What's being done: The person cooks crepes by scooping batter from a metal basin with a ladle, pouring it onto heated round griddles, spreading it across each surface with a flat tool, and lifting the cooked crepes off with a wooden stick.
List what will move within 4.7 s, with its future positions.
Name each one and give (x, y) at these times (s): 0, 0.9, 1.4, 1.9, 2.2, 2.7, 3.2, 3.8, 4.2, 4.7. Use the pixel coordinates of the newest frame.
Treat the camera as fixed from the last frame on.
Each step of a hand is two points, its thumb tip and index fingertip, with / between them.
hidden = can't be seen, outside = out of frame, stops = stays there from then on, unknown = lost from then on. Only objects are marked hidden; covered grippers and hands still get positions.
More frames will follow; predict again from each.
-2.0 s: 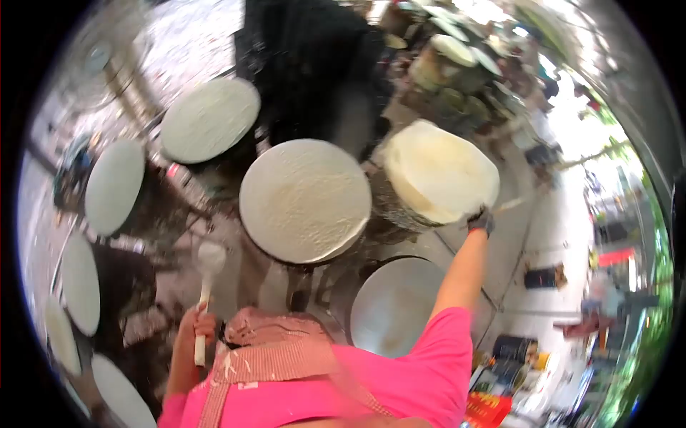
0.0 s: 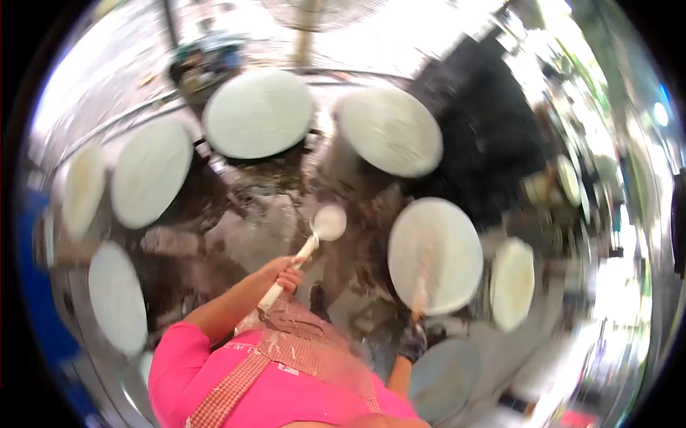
metal ladle with pale handle: (307, 250) (137, 235) (136, 193) (129, 203) (114, 240) (154, 356) outside (211, 414) (201, 406) outside
long flat wooden spreader stick: (421, 291) (197, 176) (178, 170) (156, 192) (159, 176) (148, 257) (173, 378) (188, 392) (191, 397) (180, 412)
left hand: (299, 257)/(303, 260) (139, 234)/(144, 236) (139, 191)/(139, 192) (132, 202)/(134, 203) (116, 246)/(117, 248) (160, 363)/(157, 356) outside (211, 415)/(213, 414) (204, 408)/(206, 406) outside
right hand: (423, 321)/(428, 319) (231, 198)/(230, 193) (201, 181)/(206, 178) (184, 204)/(185, 202) (188, 195)/(187, 195) (188, 255)/(189, 252) (171, 362)/(164, 349) (199, 395)/(198, 387) (197, 395)/(197, 387) (201, 418)/(201, 406)

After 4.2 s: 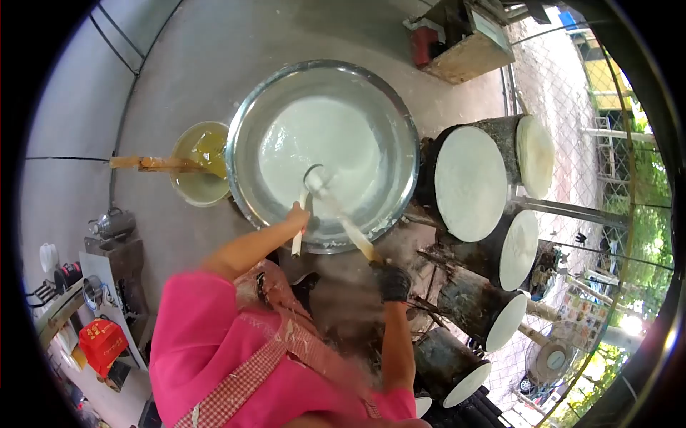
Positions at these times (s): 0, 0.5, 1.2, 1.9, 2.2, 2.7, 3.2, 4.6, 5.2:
metal ladle with pale handle: (307, 205) (338, 221) (392, 222) outside outside outside outside (366, 412) (367, 408)
long flat wooden spreader stick: (354, 232) (382, 254) (394, 277) (282, 422) outside outside outside outside outside
left hand: (306, 213)/(301, 209) (340, 218)/(342, 225) (385, 221)/(386, 227) outside outside outside (356, 422)/outside (355, 410)/(368, 408) (353, 408)/(368, 403)
right hand: (373, 264)/(381, 266) (381, 299)/(392, 302) (385, 327)/(385, 326) (235, 419)/(231, 418) outside outside outside/(269, 427) outside outside

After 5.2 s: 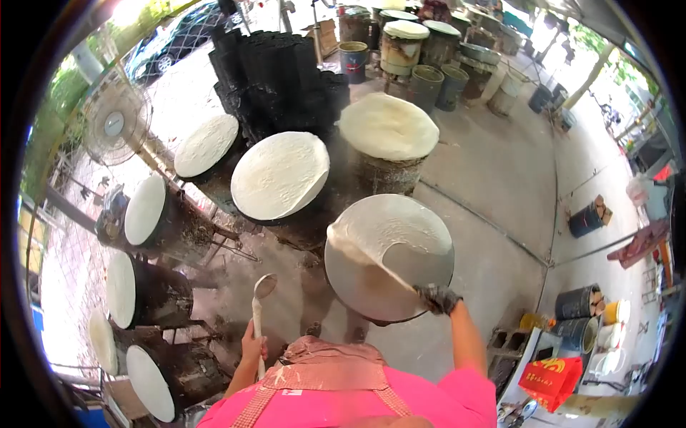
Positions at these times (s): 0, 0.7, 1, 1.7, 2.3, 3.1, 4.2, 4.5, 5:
metal ladle with pale handle: (257, 316) (246, 340) (234, 340) (204, 347) (213, 346) (250, 340) (243, 323) (285, 288) (298, 303)
long flat wooden spreader stick: (381, 266) (387, 237) (398, 309) (371, 328) (369, 319) (419, 305) (412, 294) (405, 312) (365, 320)
left hand: (265, 340)/(254, 319) (257, 364)/(243, 346) (241, 362)/(231, 344) (206, 361)/(205, 344) (209, 352)/(216, 350) (246, 350)/(253, 345) (237, 324)/(237, 332) (285, 292)/(284, 299) (296, 310)/(302, 310)
right hand: (428, 297)/(417, 288) (420, 266)/(422, 267) (458, 317)/(459, 311) (357, 365)/(362, 359) (369, 343)/(378, 340) (412, 343)/(414, 346) (414, 314)/(418, 319) (407, 336)/(414, 338) (360, 360)/(368, 359)

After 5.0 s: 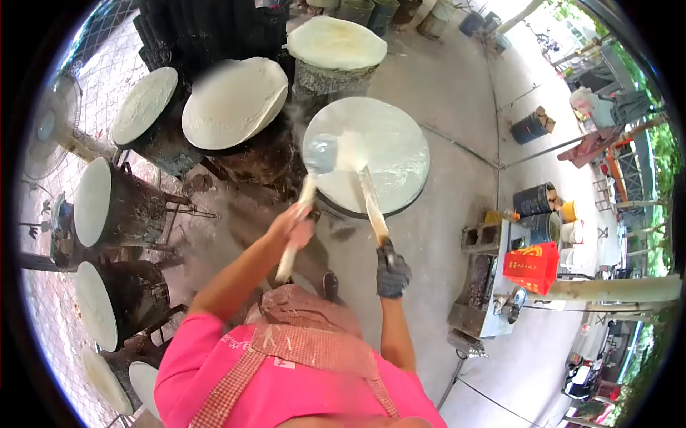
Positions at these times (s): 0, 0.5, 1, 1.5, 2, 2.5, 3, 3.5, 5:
metal ladle with pale handle: (305, 203) (241, 226) (193, 280) (144, 258) (155, 205) (153, 176) (138, 252) (176, 359) (151, 346)
long flat wooden spreader stick: (373, 209) (307, 186) (220, 160) (204, 64) outside (279, 2) (186, 63) (104, 248) (51, 303)
thin round crepe: (235, 104) (235, 104) (234, 104) (238, 90) (320, 8) (343, 53) hidden hidden hidden
thin round crepe: (96, 305) (96, 305) (96, 305) (96, 305) (96, 305) (96, 305) (96, 305) (96, 305) (75, 302)
left hand: (306, 211)/(311, 210) (241, 231)/(246, 231) (196, 286)/(199, 290) (145, 265)/(147, 261) (153, 214)/(149, 225) (149, 187)/(146, 193) (137, 250)/(138, 244) (178, 357)/(179, 356) (154, 343)/(149, 342)
right hand: (381, 252)/(388, 250) (339, 235)/(347, 219) (261, 137)/(248, 128) (247, 54)/(245, 49) (354, 5)/(353, 7) (378, 65)/(381, 68) (185, 96)/(188, 96) (117, 230)/(121, 218) (58, 273)/(57, 270)

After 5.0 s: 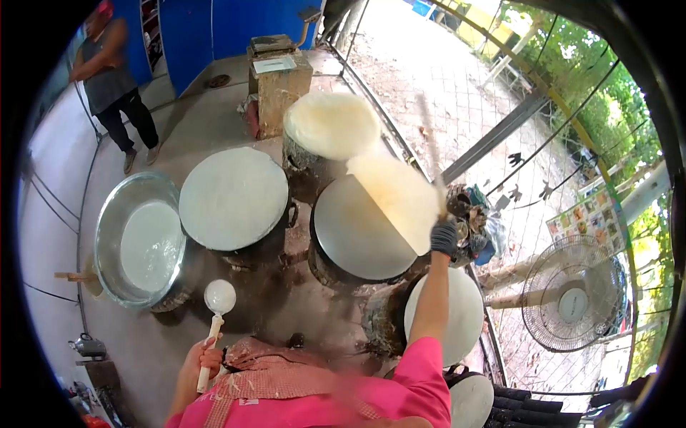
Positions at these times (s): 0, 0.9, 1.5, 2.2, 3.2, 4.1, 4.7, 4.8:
metal ladle with pale handle: (214, 330) (195, 288) (196, 278) (129, 287) (89, 251) (78, 274) (81, 244) (94, 240)
long flat wooden spreader stick: (433, 166) (408, 139) (394, 126) (188, 174) (130, 245) (132, 259) (148, 266) (158, 259)
thin round crepe: (399, 199) (394, 122) (332, 124) stops
left hand: (213, 339)/(218, 336) (195, 298)/(197, 293) (194, 290)/(202, 284) (132, 289)/(133, 291) (89, 250)/(91, 247) (75, 265)/(76, 269) (78, 258)/(80, 264) (89, 257)/(91, 265)
right hand: (440, 218)/(444, 219) (405, 59)/(407, 61) (370, 141)/(369, 145) (220, 174)/(224, 173) (142, 256)/(152, 252) (152, 270)/(158, 265) (169, 314)/(178, 306) (185, 316)/(190, 308)

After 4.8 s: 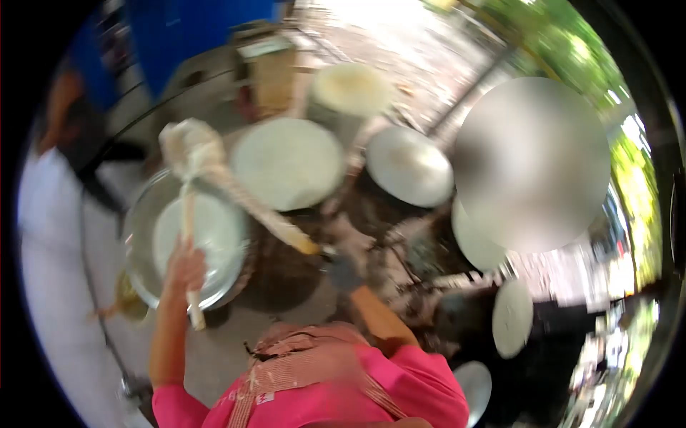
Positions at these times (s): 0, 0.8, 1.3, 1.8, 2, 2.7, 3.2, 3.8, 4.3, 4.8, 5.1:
metal ladle with pale handle: (189, 214) (424, 152) (417, 120) (353, 167) (347, 172) (355, 188) (346, 200) (340, 209) (332, 226) (305, 231) (289, 227)
long flat wooden spreader stick: (268, 216) (449, 194) (443, 177) (421, 173) (437, 163) (439, 175) (423, 149) (414, 177) (422, 182) (439, 204) (408, 209)
left hand: (181, 239)/(190, 245) (423, 161)/(421, 151) (411, 135)/(413, 120) (345, 186)/(346, 170) (338, 190)/(338, 175) (360, 213)/(350, 192) (356, 224)/(343, 206) (354, 235)/(337, 220) (349, 250)/(329, 235) (316, 262)/(301, 243) (294, 251)/(284, 230)
right hand: (315, 261)/(315, 253) (455, 220)/(456, 219) (444, 197)/(442, 202) (425, 196)/(428, 193) (444, 184)/(439, 185) (445, 190)/(442, 188) (445, 174)/(442, 173) (443, 186)/(440, 186) (453, 183)/(455, 186) (476, 211)/(474, 213) (415, 231)/(416, 232)

